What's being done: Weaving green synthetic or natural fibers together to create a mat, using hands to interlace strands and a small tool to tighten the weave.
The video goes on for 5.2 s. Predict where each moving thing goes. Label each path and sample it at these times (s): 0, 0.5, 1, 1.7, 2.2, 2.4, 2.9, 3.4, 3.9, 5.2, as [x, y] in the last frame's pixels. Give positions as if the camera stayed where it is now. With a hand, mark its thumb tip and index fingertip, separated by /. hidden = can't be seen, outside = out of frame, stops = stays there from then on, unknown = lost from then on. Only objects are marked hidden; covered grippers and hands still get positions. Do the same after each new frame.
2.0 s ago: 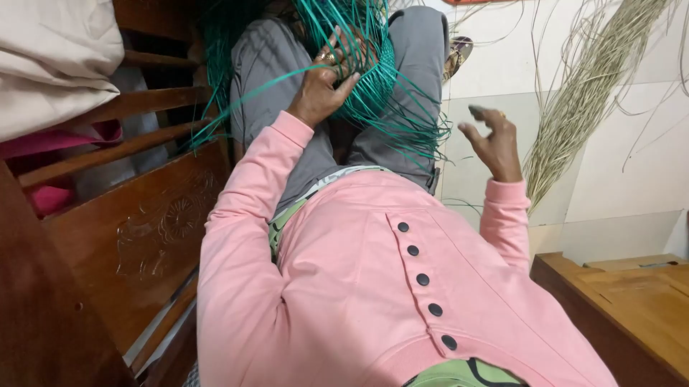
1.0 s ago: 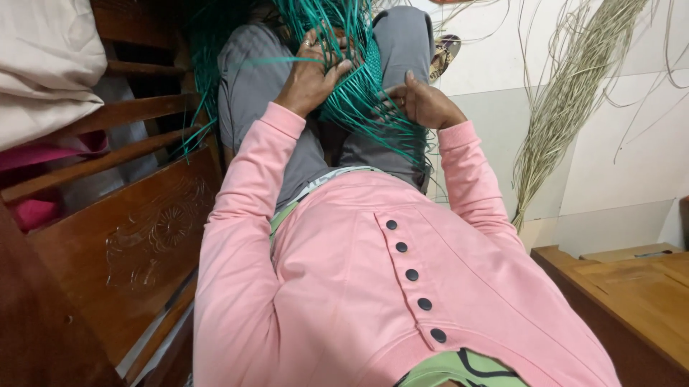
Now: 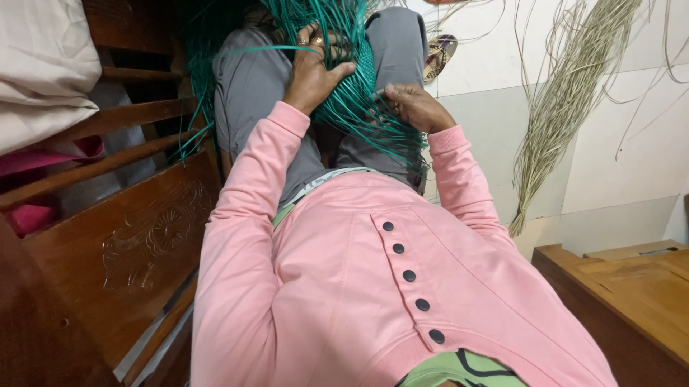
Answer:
left hand: [352, 68]/[340, 44] [357, 59]/[335, 58] [349, 42]/[333, 44] [350, 54]/[341, 46] [346, 36]/[331, 25] [344, 64]/[344, 49] [342, 50]/[326, 34] [326, 48]/[309, 54] [334, 74]/[334, 51] [337, 49]/[328, 44]
right hand: [388, 86]/[376, 97] [386, 88]/[375, 97] [378, 83]/[370, 99] [401, 17]/[383, 18] [445, 68]/[448, 49] [420, 87]/[415, 80] [396, 86]/[388, 77] stops

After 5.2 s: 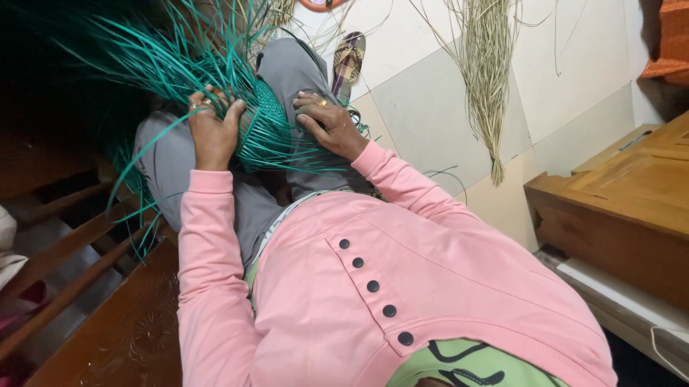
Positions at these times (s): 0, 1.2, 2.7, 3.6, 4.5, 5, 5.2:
green fiber weaving on a wooden form: [254, 118] [248, 120] [259, 122] [261, 123] [267, 121] stops
left hand: [243, 104]/[234, 102] [237, 155]/[220, 136] [250, 151]/[237, 133] [265, 124]/[234, 103] [270, 114]/[242, 90] [264, 98]/[247, 99] [263, 93]/[239, 94]
right hand: [299, 115]/[293, 114] [236, 165]/[259, 161] [265, 158]/[268, 162] [294, 79]/[292, 81] [276, 105]/[275, 99] [329, 43]/[318, 30] [387, 38]/[380, 24]

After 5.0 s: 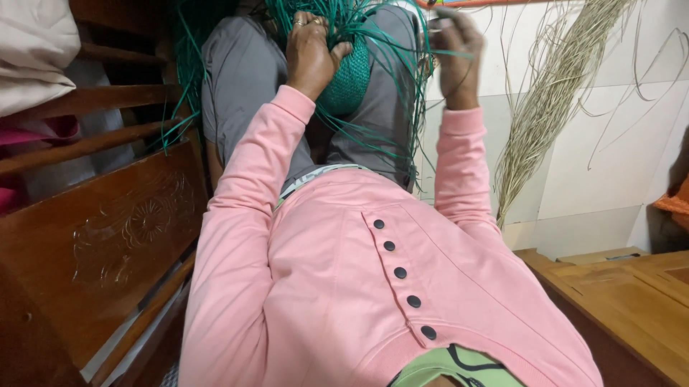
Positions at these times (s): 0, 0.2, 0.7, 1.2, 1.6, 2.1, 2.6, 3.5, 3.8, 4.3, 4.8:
left hand: [347, 48]/[332, 41] [348, 43]/[324, 32] [345, 40]/[334, 31] [484, 50]/[478, 4] [436, 167]/[473, 147] [312, 90]/[317, 83] [314, 89]/[316, 81] [316, 87]/[321, 79] [317, 90]/[320, 75] [318, 88]/[319, 75] [319, 84]/[320, 75]
right hand: [442, 25]/[438, 7] [510, 45]/[514, 29] [365, 77]/[359, 68] [345, 73]/[350, 51] [317, 91]/[313, 70] [324, 100]/[317, 93] [327, 100]/[321, 89] [334, 98]/[327, 89] [324, 76]/[324, 69] [330, 91]/[326, 82] [326, 95]/[326, 86]

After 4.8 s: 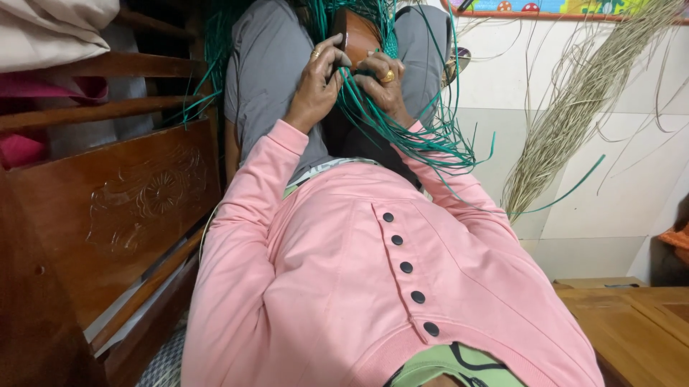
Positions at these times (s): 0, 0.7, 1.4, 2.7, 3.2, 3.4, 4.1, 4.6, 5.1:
left hand: [343, 76]/[345, 67] [342, 75]/[349, 67] [340, 76]/[349, 65] [347, 72]/[353, 63] [356, 83]/[356, 58] [354, 72]/[357, 63] [356, 72]/[356, 55] [364, 67]/[361, 58] [351, 66]/[361, 56]
right hand: [348, 87]/[350, 78] [357, 83]/[359, 72] [359, 86]/[360, 76] [359, 79]/[361, 67] [357, 55]/[368, 47] [361, 71]/[364, 55] [362, 60]/[366, 53] [371, 65]/[373, 59] [372, 65]/[371, 61]

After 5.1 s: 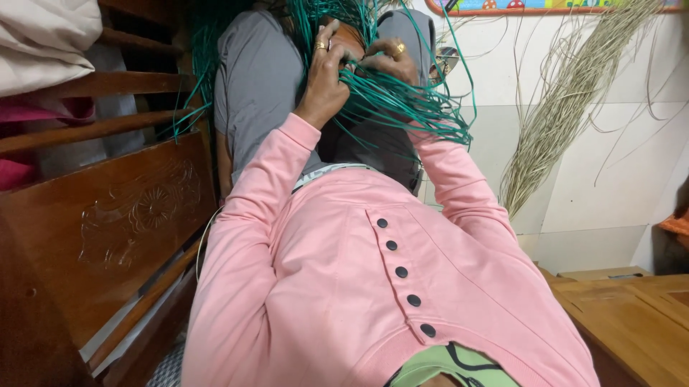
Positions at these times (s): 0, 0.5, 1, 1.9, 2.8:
right hand: [361, 72]/[359, 68] [356, 52]/[360, 47] [365, 76]/[360, 64] [366, 61]/[362, 53] [367, 68]/[369, 57]

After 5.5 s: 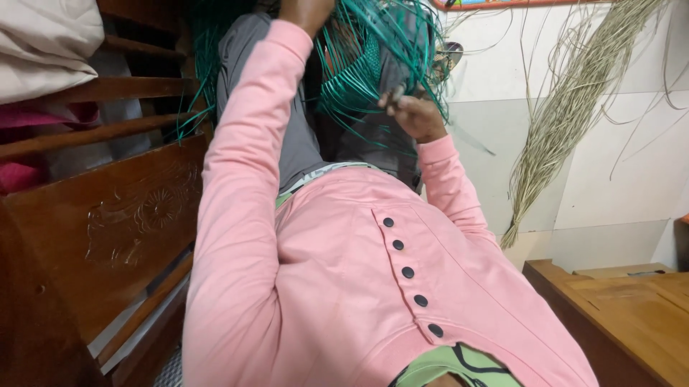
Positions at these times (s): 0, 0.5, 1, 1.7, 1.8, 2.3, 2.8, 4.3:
green fiber weaving on a wooden form: [351, 65] [361, 65] [357, 78] [346, 59] [347, 59] [345, 68] [346, 61] [337, 72]
right hand: [399, 99]/[398, 96] [489, 159]/[482, 162] [487, 161]/[511, 163] [378, 61]/[368, 42] [370, 54]/[370, 48] [352, 44]/[357, 52] [350, 72]/[354, 62] [325, 76]/[323, 72]

